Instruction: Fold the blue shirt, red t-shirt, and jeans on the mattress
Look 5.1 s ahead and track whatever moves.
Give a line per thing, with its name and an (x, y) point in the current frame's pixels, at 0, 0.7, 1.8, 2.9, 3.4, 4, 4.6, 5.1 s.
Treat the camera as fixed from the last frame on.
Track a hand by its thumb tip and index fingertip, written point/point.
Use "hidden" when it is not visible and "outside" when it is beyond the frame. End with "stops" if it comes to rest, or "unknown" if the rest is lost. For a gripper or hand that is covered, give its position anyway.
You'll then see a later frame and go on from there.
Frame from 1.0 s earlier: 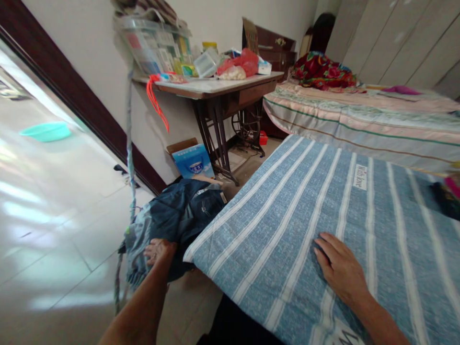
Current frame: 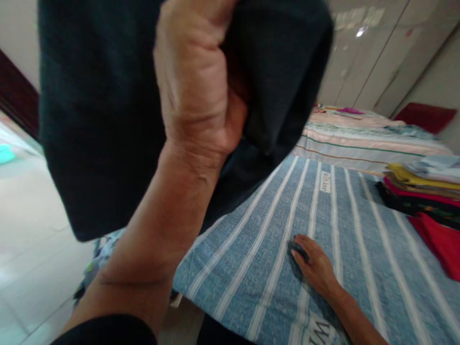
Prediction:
dark blue jeans: (137, 125) (279, 240) (319, 194) (323, 197) (289, 205) (295, 206) (320, 191) (310, 218)
left hand: outside/(257, 108) (269, 225)/(265, 209) (253, 160)/(247, 165) unknown
right hand: (295, 250)/(293, 241) (317, 268)/(310, 275) outside/(431, 248) outside outside (425, 243)/(440, 257) outside outside

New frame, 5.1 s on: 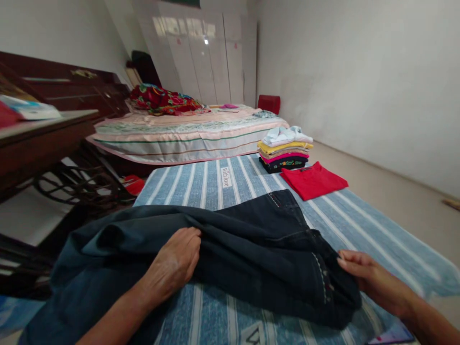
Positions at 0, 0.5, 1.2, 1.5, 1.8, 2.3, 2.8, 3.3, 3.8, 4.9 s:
dark blue jeans: (205, 254) (202, 272) (191, 270) (191, 270) (191, 270) (191, 270) (191, 270) (191, 270) (194, 268) (179, 255)
left hand: (198, 248)/(201, 249) outside/(192, 335) (251, 250)/(249, 231) (250, 250)/(249, 231) (255, 268)/(255, 244) (262, 289)/(257, 255) (260, 286)/(256, 253) (261, 283)/(255, 256) outside/(292, 308) (226, 249)/(228, 245)
right hand: (340, 262)/(345, 271) (318, 239)/(323, 246) (281, 324)/(270, 282) (300, 327)/(287, 288) (305, 319)/(295, 299) (258, 224)/(255, 213) (262, 204)/(264, 194) (309, 217)/(307, 216) (321, 265)/(314, 261) (295, 219)/(290, 215)

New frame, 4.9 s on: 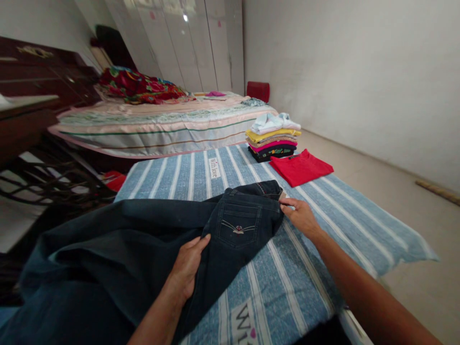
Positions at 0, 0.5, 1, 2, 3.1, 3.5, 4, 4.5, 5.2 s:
dark blue jeans: (165, 249) (158, 243) (165, 246) (168, 252) (182, 268) (181, 269) (187, 274) (174, 283) (167, 284)
left hand: (213, 239)/(216, 235) (207, 218)/(208, 214) (185, 192)/(185, 191) (184, 199)/(184, 204) (284, 331)/(298, 312) (289, 284)/(280, 256) (285, 273)/(275, 243) (260, 244)/(252, 214) (263, 242)/(269, 208)
right hand: (282, 206)/(277, 203) (282, 203)/(280, 205) (275, 184)/(273, 186) (273, 205)/(274, 209) (286, 203)/(289, 202) (291, 212)/(289, 211) (283, 218)/(283, 215) (279, 226)/(271, 211) (263, 242)/(262, 242)

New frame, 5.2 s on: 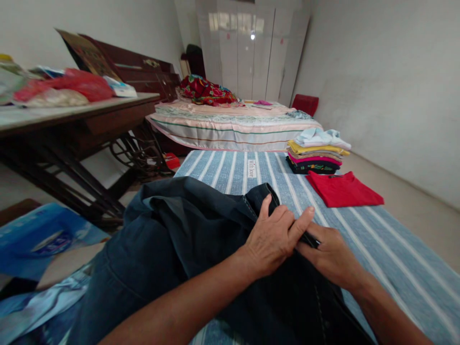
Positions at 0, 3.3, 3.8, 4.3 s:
dark blue jeans: (208, 244) hidden (261, 243) (256, 245)

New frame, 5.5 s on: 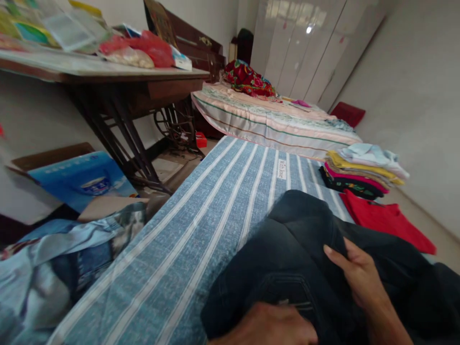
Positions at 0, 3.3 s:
right hand: (327, 247)/(323, 230) (329, 203)/(330, 210)

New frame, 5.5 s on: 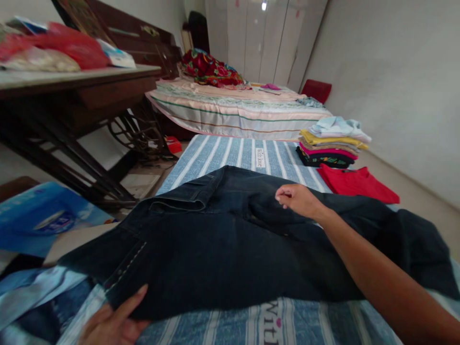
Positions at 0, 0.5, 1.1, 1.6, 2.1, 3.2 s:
right hand: (278, 200)/(277, 203) (290, 239)/(285, 237) (283, 238)/(282, 244) outside unknown

